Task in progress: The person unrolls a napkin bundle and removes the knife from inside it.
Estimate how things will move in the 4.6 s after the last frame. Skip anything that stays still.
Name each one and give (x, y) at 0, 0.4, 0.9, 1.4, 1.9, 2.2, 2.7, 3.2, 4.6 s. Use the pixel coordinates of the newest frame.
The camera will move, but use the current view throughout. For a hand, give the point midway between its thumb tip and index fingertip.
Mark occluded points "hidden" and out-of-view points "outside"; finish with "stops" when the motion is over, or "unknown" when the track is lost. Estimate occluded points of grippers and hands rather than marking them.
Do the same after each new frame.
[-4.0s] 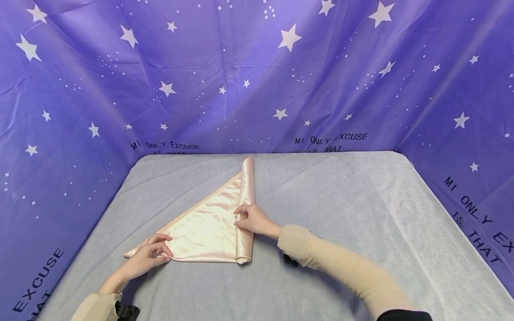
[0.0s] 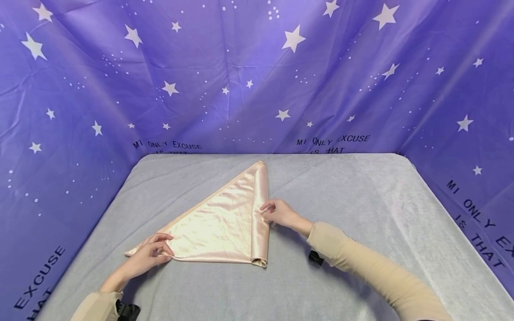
right hand: (266, 216) (259, 216) (254, 219) (251, 224) (252, 225) (253, 225) (254, 227) (260, 224) (282, 221)

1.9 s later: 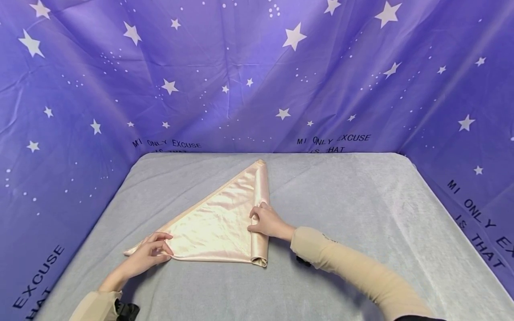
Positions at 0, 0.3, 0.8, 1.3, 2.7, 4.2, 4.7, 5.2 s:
right hand: (252, 225) (253, 225) (254, 226) (260, 224) (282, 221) (272, 219) (267, 223) (267, 224)

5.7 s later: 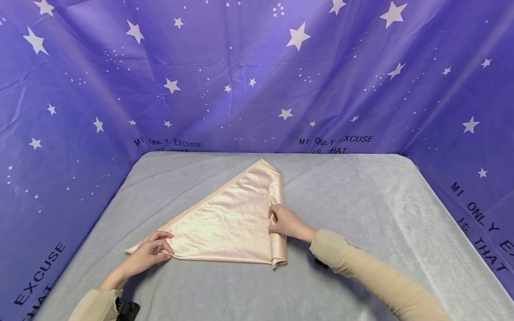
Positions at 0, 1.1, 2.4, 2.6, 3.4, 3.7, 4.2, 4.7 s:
right hand: (273, 225) (289, 219) (300, 222) (301, 222) (302, 220) (299, 216) (291, 220) (286, 225)

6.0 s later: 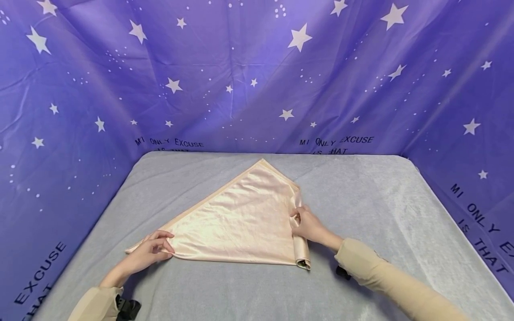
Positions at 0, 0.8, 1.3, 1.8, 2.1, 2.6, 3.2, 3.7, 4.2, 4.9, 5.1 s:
right hand: (297, 226) (311, 223) (313, 224) (315, 224) (316, 220) (312, 226) (308, 231) (305, 236) (312, 235) (320, 231) (322, 231)

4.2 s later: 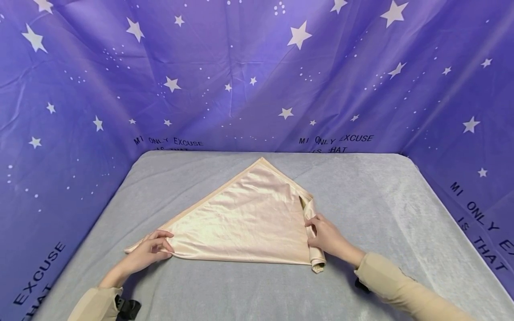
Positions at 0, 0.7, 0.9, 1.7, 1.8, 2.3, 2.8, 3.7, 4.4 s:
gold table knife: (303, 202) (311, 201) (312, 202) (317, 208) stops
right hand: (312, 234) (320, 230) (322, 230) (328, 234) (328, 233) (327, 231) (324, 237) (320, 242) (325, 240)

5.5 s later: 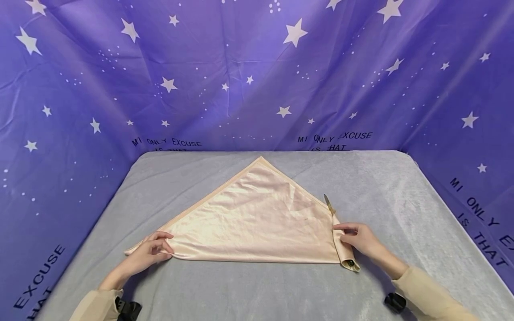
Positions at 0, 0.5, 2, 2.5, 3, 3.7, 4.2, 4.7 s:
gold table knife: (331, 208) (332, 210) (335, 215) (335, 215) (335, 215) (335, 215) (340, 216) (346, 220)
right hand: (341, 235) (346, 237) (348, 244) (344, 247) (343, 247) (347, 246) (354, 243) (362, 243)

